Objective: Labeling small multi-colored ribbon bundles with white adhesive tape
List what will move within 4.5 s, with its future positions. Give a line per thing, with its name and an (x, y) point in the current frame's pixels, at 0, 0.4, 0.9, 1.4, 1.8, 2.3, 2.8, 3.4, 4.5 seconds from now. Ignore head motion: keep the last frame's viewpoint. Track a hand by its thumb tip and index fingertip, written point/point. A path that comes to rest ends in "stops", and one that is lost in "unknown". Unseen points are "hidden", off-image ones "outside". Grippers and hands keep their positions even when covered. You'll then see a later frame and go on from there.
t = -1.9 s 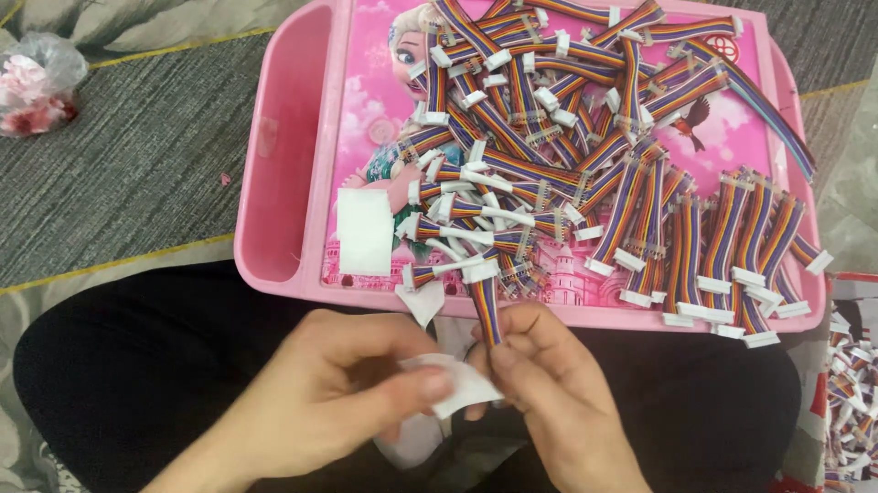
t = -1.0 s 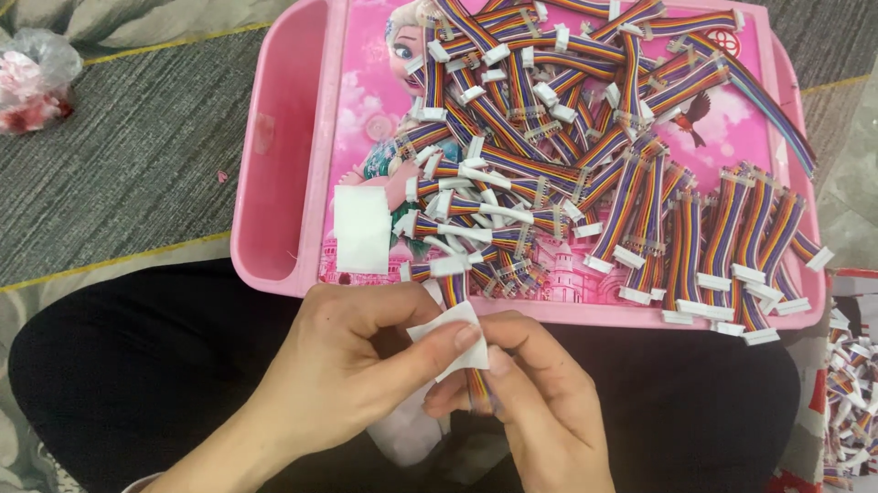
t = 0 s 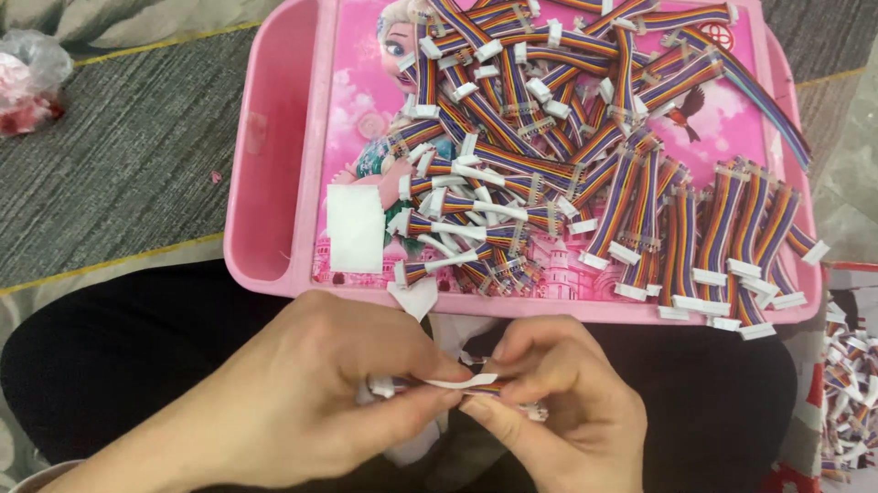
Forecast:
multicolored ribbon cable: (460, 389) (462, 409) (456, 399) (485, 225) (458, 206) stops
white tape piece: (462, 381) (451, 411) (456, 399) (482, 225) (458, 206) stops
ribbon cable with white tape band: hidden hidden hidden hidden hidden (518, 329) (475, 173) stops
multicolored ribbon cable: (678, 84) (678, 84) (678, 84) (678, 84) (678, 84) (678, 84) (678, 84) (678, 84) (490, 385)
left hand: (433, 406)/(445, 399) (430, 435)/(438, 419) (440, 400)/(443, 380) (450, 223)/(461, 191) (463, 277)/(483, 239) (473, 320)/(503, 295) (457, 204)/(471, 161) (485, 292)/(496, 260) (486, 328)/(510, 292)
right hand: (475, 414)/(511, 408) (484, 414)/(478, 399) (450, 435)/(458, 389) (497, 374)/(487, 361) (498, 362)/(493, 349) (573, 355)/(568, 325) (761, 301)/(794, 284) (785, 117)/(790, 92) (494, 385)/(441, 411)

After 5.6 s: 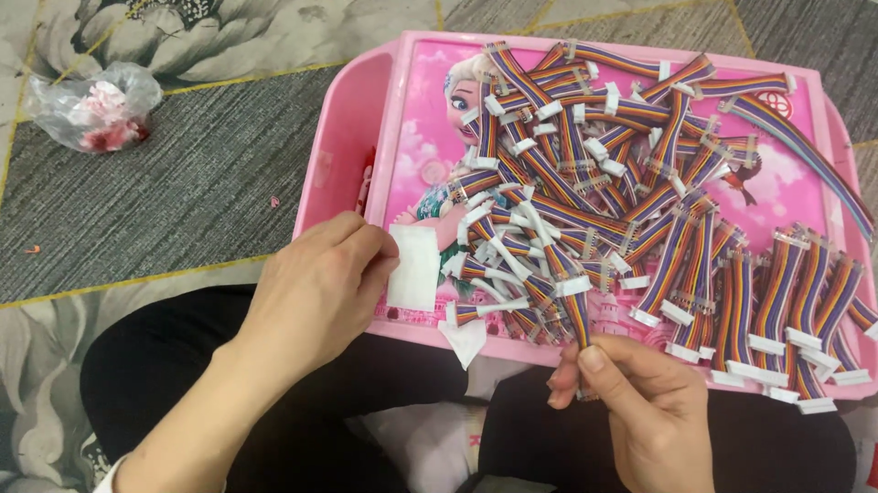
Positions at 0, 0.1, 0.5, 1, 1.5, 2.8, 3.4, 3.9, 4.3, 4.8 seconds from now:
multicolored ribbon cable: (580, 333) (580, 331) (579, 327) (577, 325) (571, 323) (575, 318) (567, 318) (566, 318) (564, 315) (534, 395)
white tape piece: hidden hidden hidden hidden hidden (419, 293) (414, 260) (420, 259) (435, 416) (481, 389)
left hand: (384, 264)/(379, 260) (389, 258)/(381, 249) (391, 259)/(385, 252) (402, 254)/(391, 246) (391, 261)/(382, 247) (392, 350)/(394, 341) (387, 260)/(382, 247) (396, 275)/(395, 268) (414, 430)/(422, 395) (481, 431)/(438, 250)
right hand: (593, 359)/(568, 344) (593, 356)/(568, 342) (589, 351)/(567, 342) (588, 349)/(568, 338) (583, 347)/(563, 335) (584, 344)/(569, 326) (576, 341)/(552, 331) (577, 341)/(557, 327) (574, 338)/(553, 324) (542, 414)/(522, 422)

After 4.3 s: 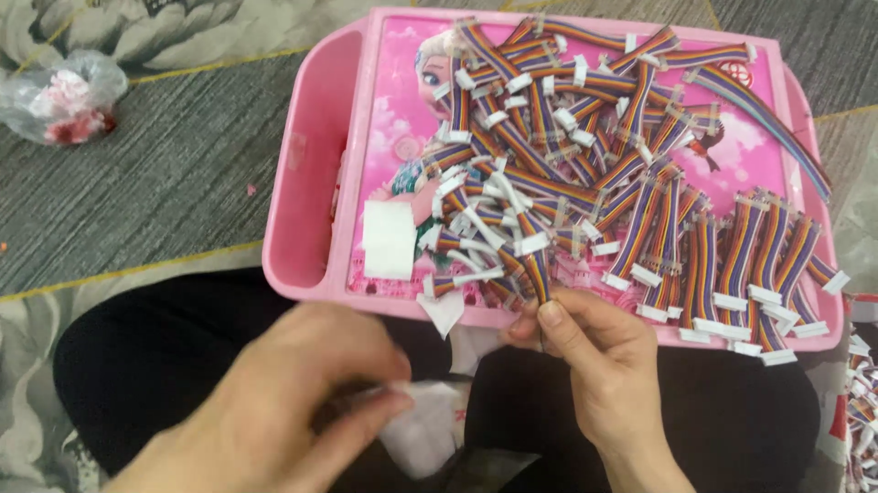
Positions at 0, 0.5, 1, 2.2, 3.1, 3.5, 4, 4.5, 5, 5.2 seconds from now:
multicolored ribbon cable: (542, 292) (509, 370) (493, 352) (480, 390) (496, 428) (485, 412) (482, 408) (523, 231) (523, 192) (523, 192)
white tape piece: (409, 393) (454, 364) (488, 383) (493, 369) (494, 428) (484, 412) (481, 408) (520, 231) (523, 192) (523, 192)
left hand: (388, 408)/(394, 372) (457, 407)/(407, 226) (484, 410)/(490, 394) (474, 422)/(491, 386) outside/(473, 449) (475, 424)/(471, 407) (467, 420)/(482, 387) (480, 234)/(506, 200) (516, 280)/(556, 235) (513, 302)/(543, 265)
right hand: (551, 314)/(531, 301) (519, 388)/(500, 398) (510, 390)/(501, 356) (493, 421)/(505, 411) (515, 433)/(506, 418) (503, 436)/(505, 414) (508, 426)/(498, 414) (639, 302)/(659, 271) (627, 257)/(679, 267) (673, 244)/(681, 257)

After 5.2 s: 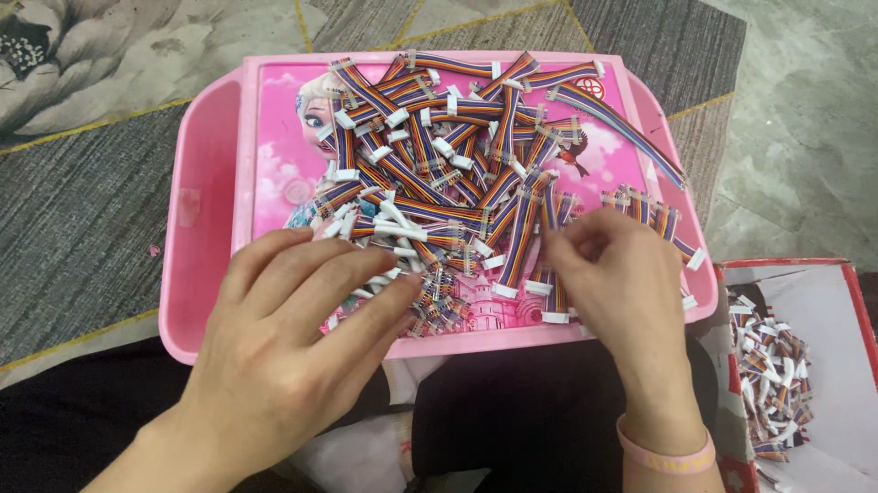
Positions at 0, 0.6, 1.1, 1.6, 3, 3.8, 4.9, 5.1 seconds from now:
multicolored ribbon cable: (550, 236) (424, 356) (373, 432) (451, 309) (437, 309) (439, 302) (373, 359) (355, 358)
white tape piece: hidden hidden hidden (283, 272) (291, 272) (307, 387) (362, 391) (356, 386)
left hand: (395, 316)/(411, 279) (420, 349)/(428, 317) (368, 449)/(374, 445) (246, 287)/(249, 276) (273, 275)/(260, 272) (278, 408)/(271, 402) (366, 397)/(366, 405) (365, 382)/(365, 399)
right hand: (554, 241)/(565, 252) (453, 376)/(429, 360) (399, 455)/(375, 453) (478, 330)/(458, 322) (457, 332)/(447, 316) (460, 326)/(453, 303) (399, 390)/(385, 364) (388, 394)/(373, 366)

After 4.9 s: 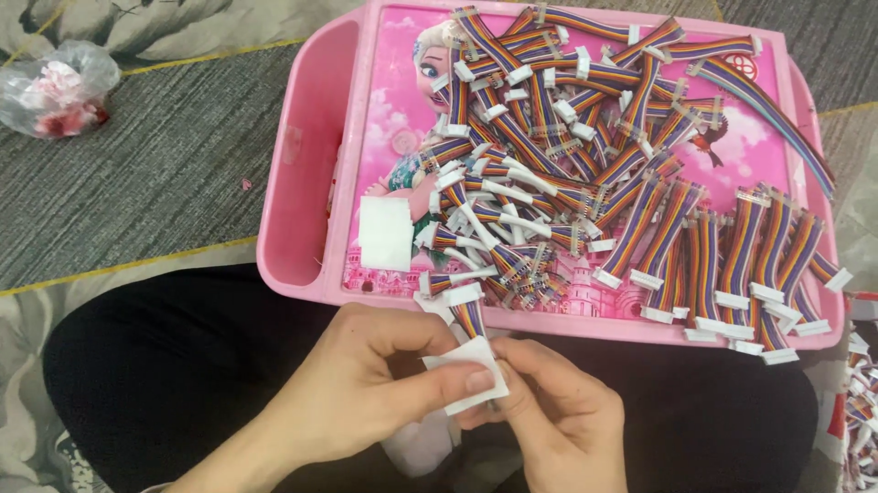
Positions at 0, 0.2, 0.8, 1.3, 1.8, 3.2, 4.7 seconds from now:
multicolored ribbon cable: (477, 342) (470, 342) (457, 357) (453, 389) (470, 410) (520, 198) (511, 209)
white tape piece: (466, 375) (462, 369) (459, 360) (463, 362) (470, 410) (518, 198) (511, 209)
multicolored ribbon cable: (632, 229) (632, 229) (632, 229) (632, 229) (632, 229) (632, 229) (481, 370)
left hand: (470, 382)/(466, 390) (472, 367)/(467, 384) (457, 316)/(463, 316) (443, 412)/(463, 391) (456, 449)/(452, 426) (474, 198)/(503, 159) (463, 376)/(493, 301)
right hand: (494, 378)/(478, 348) (489, 382)/(472, 349) (483, 389)/(481, 371) (477, 417)/(480, 409) (494, 415)/(475, 406) (628, 293)/(631, 244) (499, 388)/(475, 403)

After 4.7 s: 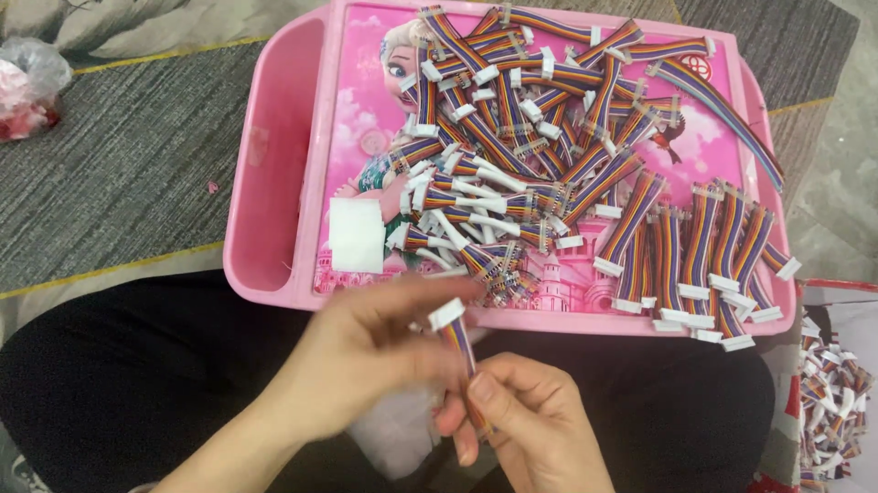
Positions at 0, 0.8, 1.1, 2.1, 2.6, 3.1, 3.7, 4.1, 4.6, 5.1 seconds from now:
multicolored ribbon cable: (465, 363) (539, 295) (534, 295) (526, 291) (522, 289) (508, 311) (496, 340) (465, 344) (471, 364) (484, 401)
white tape piece: hidden (366, 235) (366, 235) (366, 233) (364, 260) (396, 405) (449, 389) (457, 375) (462, 362) (480, 401)
left hand: (448, 369)/(476, 295) (334, 237)/(333, 227) (344, 223)/(337, 214) (345, 246)/(336, 233) (352, 287)/(341, 283) (381, 440)/(363, 413) (419, 403)/(433, 391) (463, 379)/(450, 387) (430, 330)/(442, 367) (447, 430)/(465, 413)
right hand: (483, 381)/(459, 397) (540, 315)/(521, 307) (537, 316)/(520, 307) (531, 312)/(517, 297) (526, 311)/(512, 297) (513, 336)/(483, 332) (505, 375)/(481, 355) (488, 394)/(458, 362) (489, 393)/(487, 380) (492, 421)/(510, 415)

